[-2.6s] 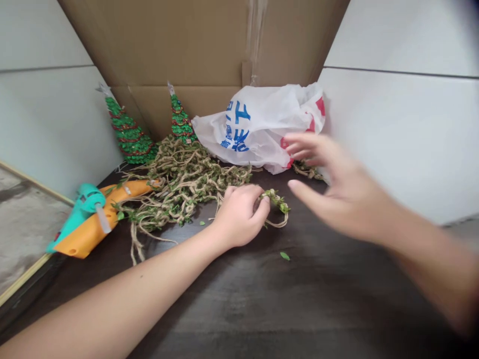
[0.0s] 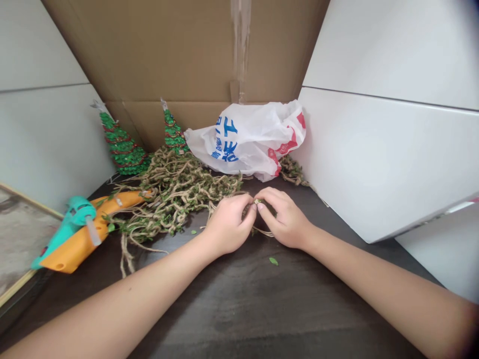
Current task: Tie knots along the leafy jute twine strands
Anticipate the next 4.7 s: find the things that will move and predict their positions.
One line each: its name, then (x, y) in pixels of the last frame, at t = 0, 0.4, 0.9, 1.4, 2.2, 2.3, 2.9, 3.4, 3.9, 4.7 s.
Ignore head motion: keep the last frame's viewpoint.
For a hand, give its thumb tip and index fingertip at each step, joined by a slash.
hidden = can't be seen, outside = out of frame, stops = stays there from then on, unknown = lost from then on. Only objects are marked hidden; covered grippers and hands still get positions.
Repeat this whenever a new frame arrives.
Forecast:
leafy jute twine bunch: (257, 206) (261, 208) (262, 208) (264, 199) (268, 212) (273, 231) (267, 225) (262, 223) (262, 216) (259, 215)
left hand: (255, 206)/(254, 214) (257, 209)/(260, 203) (257, 209)/(261, 201) (257, 209)/(251, 211) (270, 222)/(256, 227) (277, 232)/(262, 234) (257, 213)/(260, 208) (259, 214)/(258, 213) (249, 212)/(257, 208) (257, 209)/(251, 214)
right hand: (259, 205)/(254, 204) (262, 206)/(266, 211) (263, 207)/(260, 210) (271, 198)/(265, 194) (266, 196)/(270, 209) (263, 196)/(272, 210) (263, 200)/(258, 202) (260, 206)/(255, 207) (265, 206)/(269, 217) (260, 204)/(263, 212)

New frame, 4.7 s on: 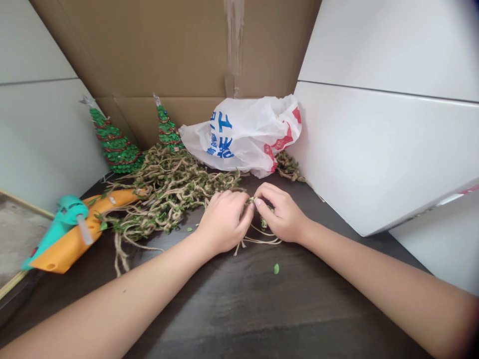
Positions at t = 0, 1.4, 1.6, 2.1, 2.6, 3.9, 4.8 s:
leafy jute twine bunch: (255, 211) (256, 204) (255, 207) (253, 202) (256, 205) (271, 199) (251, 203)
left hand: (253, 205)/(247, 211) (255, 203)/(248, 213) (255, 203)/(248, 215) (255, 203)/(256, 209) (248, 208)/(252, 200) (242, 194)/(241, 197) (244, 195)/(251, 189)
right hand: (256, 201)/(259, 208) (262, 203)/(252, 196) (253, 207)/(248, 204) (255, 201)/(250, 204) (257, 198)/(254, 204) (276, 182)/(276, 193) (253, 204)/(253, 203)

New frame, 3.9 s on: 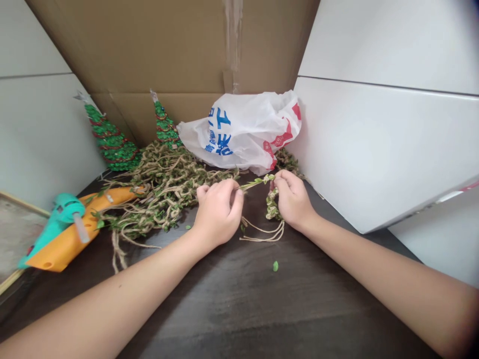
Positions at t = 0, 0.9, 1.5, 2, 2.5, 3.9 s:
leafy jute twine bunch: (269, 196) (249, 200) (253, 196) (253, 201) stops
left hand: (240, 192)/(239, 194) (242, 193)/(250, 186) (248, 196)/(249, 199) (254, 204)/(249, 213) (246, 204)/(248, 209) (251, 199)/(249, 205)
right hand: (275, 179)/(275, 190) (251, 201)/(251, 201) (258, 194)/(255, 195) (257, 197)/(249, 196) (255, 201)/(248, 200) (254, 195)/(252, 198)

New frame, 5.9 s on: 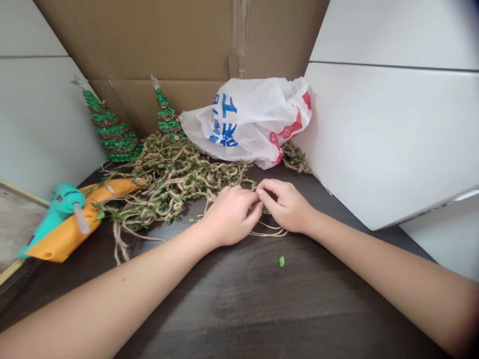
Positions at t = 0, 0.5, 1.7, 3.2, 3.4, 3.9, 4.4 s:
leafy jute twine bunch: (263, 204) (265, 211) (260, 194) (259, 191) (258, 194) (261, 195) (262, 196)
left hand: (262, 205)/(256, 211) (269, 203)/(258, 218) (266, 197)/(260, 208) (259, 193)/(259, 195) (259, 195)/(254, 203) (263, 198)/(250, 211) (263, 199)/(251, 211)
right hand: (258, 192)/(260, 202) (256, 189)/(268, 206) (259, 189)/(254, 190) (261, 192)/(266, 205) (260, 193)/(270, 207) (261, 196)/(274, 208) (261, 200)/(275, 207)

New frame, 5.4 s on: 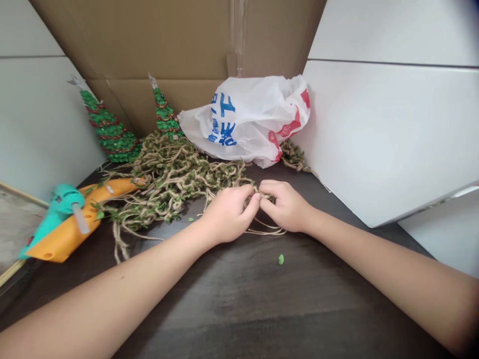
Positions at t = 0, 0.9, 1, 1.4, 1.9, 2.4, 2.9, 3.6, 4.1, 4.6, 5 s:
left hand: (260, 197)/(250, 210) (260, 197)/(251, 210) (260, 197)/(251, 210) (259, 197)/(250, 210) (259, 197)/(249, 209) (260, 197)/(251, 209) (260, 197)/(253, 209) (260, 197)/(252, 209) (263, 197)/(253, 211) (264, 197)/(270, 194) (260, 196)/(261, 191)
right hand: (257, 198)/(270, 206) (257, 198)/(270, 207) (257, 198)/(270, 206) (258, 198)/(270, 206) (257, 198)/(269, 206) (258, 198)/(270, 206) (258, 198)/(270, 206) (258, 198)/(270, 206) (258, 198)/(269, 206) (258, 197)/(256, 203) (260, 195)/(260, 206)

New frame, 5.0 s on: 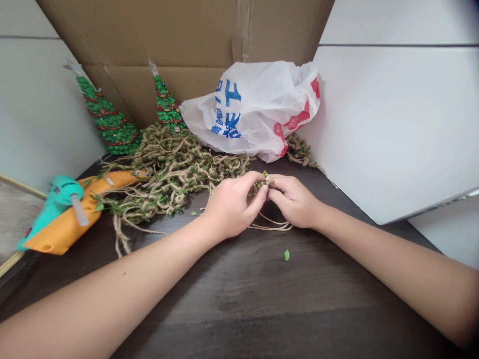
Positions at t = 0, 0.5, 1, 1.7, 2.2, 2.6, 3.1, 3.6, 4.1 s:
leafy jute twine bunch: (266, 184) (263, 185) (262, 191) (263, 193) stops
left hand: (266, 190)/(267, 185) (262, 189)/(262, 186) (263, 195)/(256, 204) (263, 196)/(256, 204) (265, 200)/(260, 204) (266, 200)/(262, 203) (266, 200)/(262, 201) (265, 196)/(259, 200) (264, 196)/(258, 201)
right hand: (266, 189)/(265, 201) (268, 189)/(266, 197) (266, 191)/(273, 201) stops

